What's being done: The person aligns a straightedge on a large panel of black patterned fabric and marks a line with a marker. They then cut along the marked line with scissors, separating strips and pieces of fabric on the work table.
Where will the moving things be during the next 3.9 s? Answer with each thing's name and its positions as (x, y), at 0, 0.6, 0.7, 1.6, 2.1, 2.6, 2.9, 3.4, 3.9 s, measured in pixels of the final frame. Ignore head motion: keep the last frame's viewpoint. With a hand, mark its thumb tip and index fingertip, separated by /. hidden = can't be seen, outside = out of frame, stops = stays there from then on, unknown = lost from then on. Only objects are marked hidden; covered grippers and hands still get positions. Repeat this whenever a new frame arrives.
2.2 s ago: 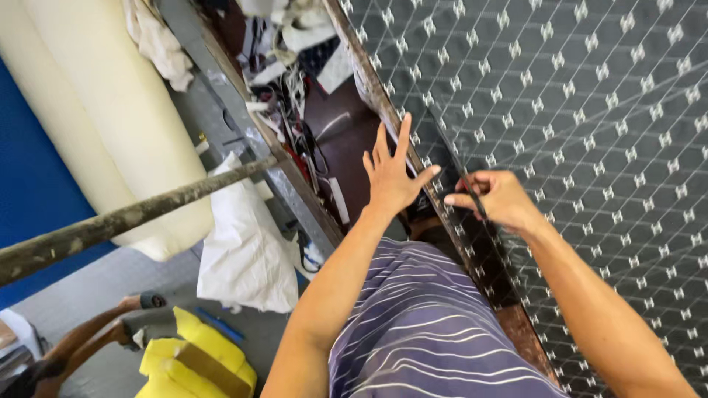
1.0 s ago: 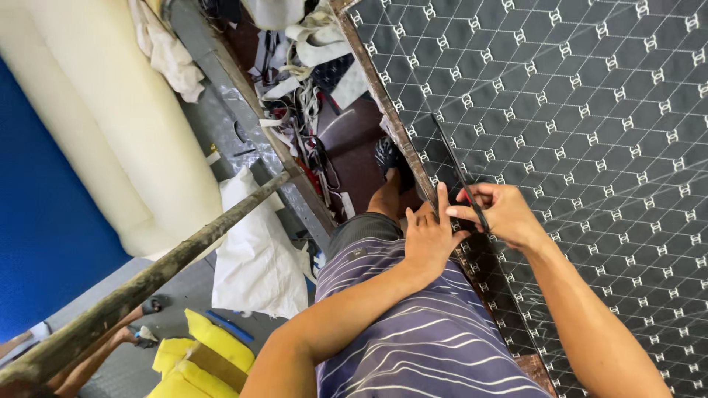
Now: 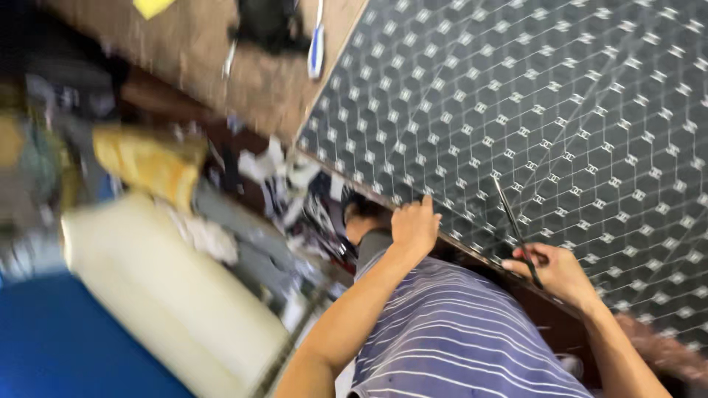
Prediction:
scissors with red and black handles: (517, 232) (414, 241) (412, 240) (359, 234) (355, 237) (359, 225) (360, 223) (372, 200) (384, 182)
left hand: (438, 219)/(426, 202) (350, 183)/(362, 169) (354, 182)/(360, 171) (350, 187)/(357, 179) (345, 187)/(355, 180) (342, 182)/(356, 178) stops
right hand: (507, 265)/(518, 258) (393, 261)/(398, 257) (390, 263)/(398, 258) (328, 246)/(341, 242) (326, 246)/(337, 245) (333, 232)/(345, 232) (334, 227)/(344, 230) (344, 207)/(357, 208) (356, 187)/(366, 192)

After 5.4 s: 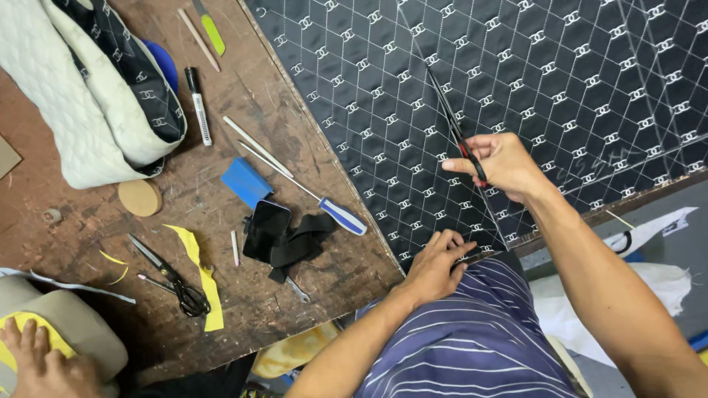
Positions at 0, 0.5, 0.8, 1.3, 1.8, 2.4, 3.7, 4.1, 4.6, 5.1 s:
scissors with red and black handles: (456, 126) (439, 92) (430, 73) (420, 45) (410, 25) (406, 18) (673, 213) (663, 200) (661, 199) (650, 179)
left hand: (464, 270)/(475, 244) (465, 270)/(475, 244) (465, 269)/(475, 244) (467, 272)/(475, 246) (467, 270)/(476, 247) (468, 268)/(476, 247) (622, 210)/(633, 184) (620, 150)/(603, 111) (620, 155)/(601, 115) (620, 158)/(598, 116)
right hand: (446, 165)/(453, 155) (426, 123)/(437, 114) (418, 109)/(429, 103) (409, 83)/(425, 72) (396, 61)/(411, 55) (395, 55)/(413, 43) (677, 253)/(664, 240) (656, 236)/(649, 223) (648, 232)/(650, 223) (639, 216)/(641, 204)

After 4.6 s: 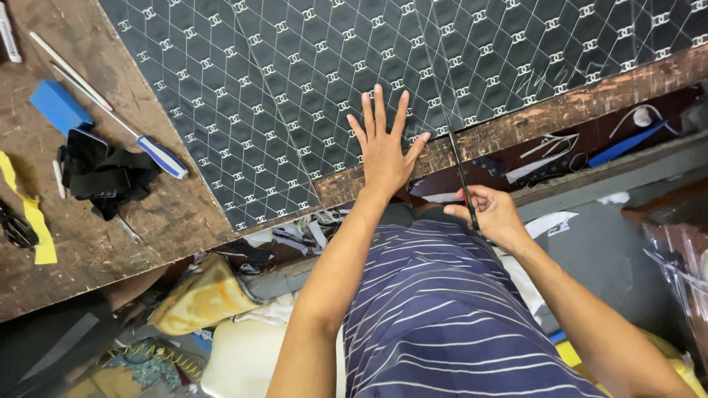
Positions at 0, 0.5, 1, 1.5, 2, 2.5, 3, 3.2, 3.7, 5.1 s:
scissors with red and black handles: (464, 182) (456, 163) (451, 144) (447, 121) (442, 95) (433, 63) (420, 11) outside outside outside
left hand: (428, 135)/(406, 93) (429, 138)/(405, 94) (427, 138)/(406, 94) (428, 140)/(411, 95) (425, 144)/(417, 99) (429, 143)/(417, 103) (430, 144)/(420, 103) stops
right hand: (447, 210)/(455, 203) (441, 194)/(450, 186) (436, 176)/(445, 168) (432, 156)/(442, 150) (426, 134)/(435, 129) (417, 99)/(427, 95) (404, 53)/(415, 50) (400, 36)/(412, 33) outside outside

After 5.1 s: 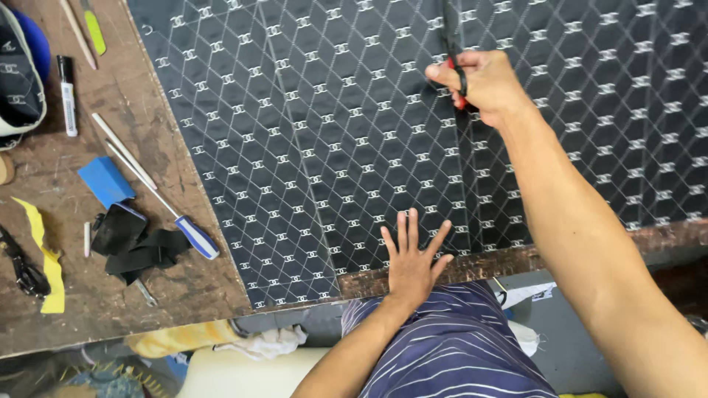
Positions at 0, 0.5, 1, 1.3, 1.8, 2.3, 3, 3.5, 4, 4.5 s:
scissors with red and black handles: (454, 50) (507, 285) (490, 292) (485, 289) (484, 285) (484, 265) (483, 239) (482, 222) (480, 195) (479, 170)
left hand: (451, 256)/(449, 221) (470, 237)/(470, 207) (465, 236)/(469, 208) (466, 254)/(472, 240) (469, 253)/(471, 250) (466, 252)/(469, 248) (465, 254)/(469, 248) (463, 256)/(466, 250) (465, 257)/(469, 251) (468, 259)/(470, 253)
right hand: (428, 72)/(440, 74) (499, 321)/(500, 309) (477, 322)/(479, 309) (471, 318)/(477, 306) (469, 314)/(476, 304) (468, 295)/(476, 286) (467, 270)/(472, 262) (465, 249)/(471, 243) (463, 225)/(470, 219) (459, 197)/(467, 193)

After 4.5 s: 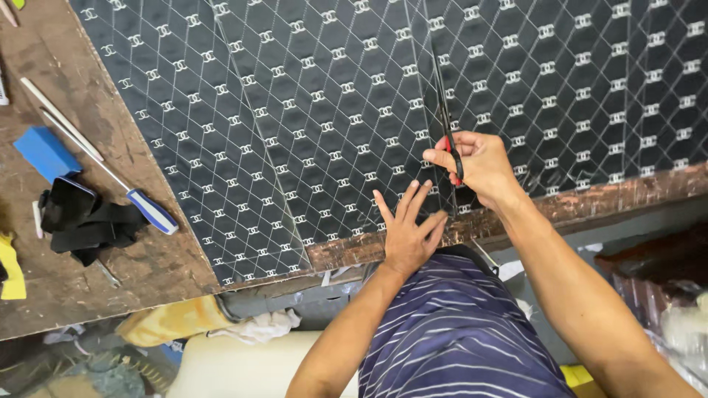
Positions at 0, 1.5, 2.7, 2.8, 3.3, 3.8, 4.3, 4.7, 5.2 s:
scissors with red and black handles: (447, 123) (433, 6) outside (458, 37) (600, 243) (598, 222) (595, 217) (598, 200) (600, 177)
left hand: (443, 223)/(444, 216) (447, 231)/(447, 224) (439, 219)/(438, 215) (438, 218)/(436, 212) (546, 183)/(537, 155) (585, 167)/(575, 115) (590, 176)/(576, 116) (590, 176)/(575, 115) (591, 177)/(583, 118)
right hand: (427, 153)/(436, 150) (413, 40)/(425, 42) (410, 20)/(422, 30) (445, 75)/(454, 81) (597, 280)/(589, 268) (583, 252)/(583, 239) (581, 253)/(584, 243) (580, 233)/(583, 222) (582, 213)/(587, 204)

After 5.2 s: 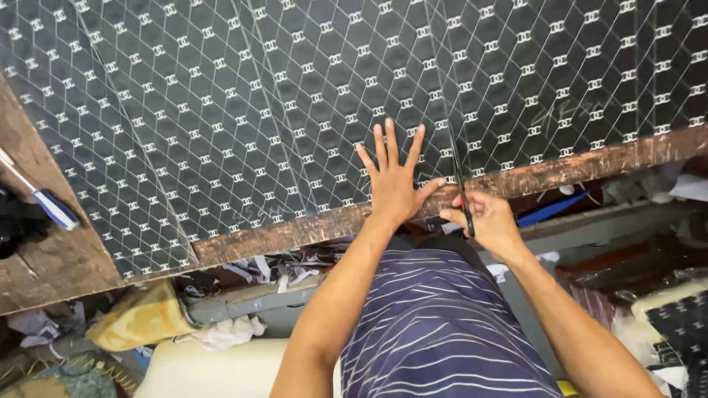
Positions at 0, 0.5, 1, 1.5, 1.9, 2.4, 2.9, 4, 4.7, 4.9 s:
scissors with red and black handles: (460, 182) (457, 162) (453, 140) (447, 119) (444, 90) (437, 50) (432, 14) outside (485, 170) (500, 246)
left hand: (446, 182)/(421, 128) (443, 184)/(422, 129) (441, 189)/(423, 134) (443, 190)/(427, 139) (446, 193)/(428, 143) (447, 195)/(431, 146) (449, 198)/(432, 149) (450, 198)/(433, 148) (441, 181)/(426, 131) (451, 166)/(453, 139)
right hand: (444, 215)/(453, 207) (440, 195)/(449, 191) (435, 175)/(444, 170) (429, 153)/(441, 149) (425, 125)/(435, 120) (419, 86)/(428, 81) (413, 49)/(423, 48) outside (478, 210)/(480, 201) (498, 283)/(494, 270)

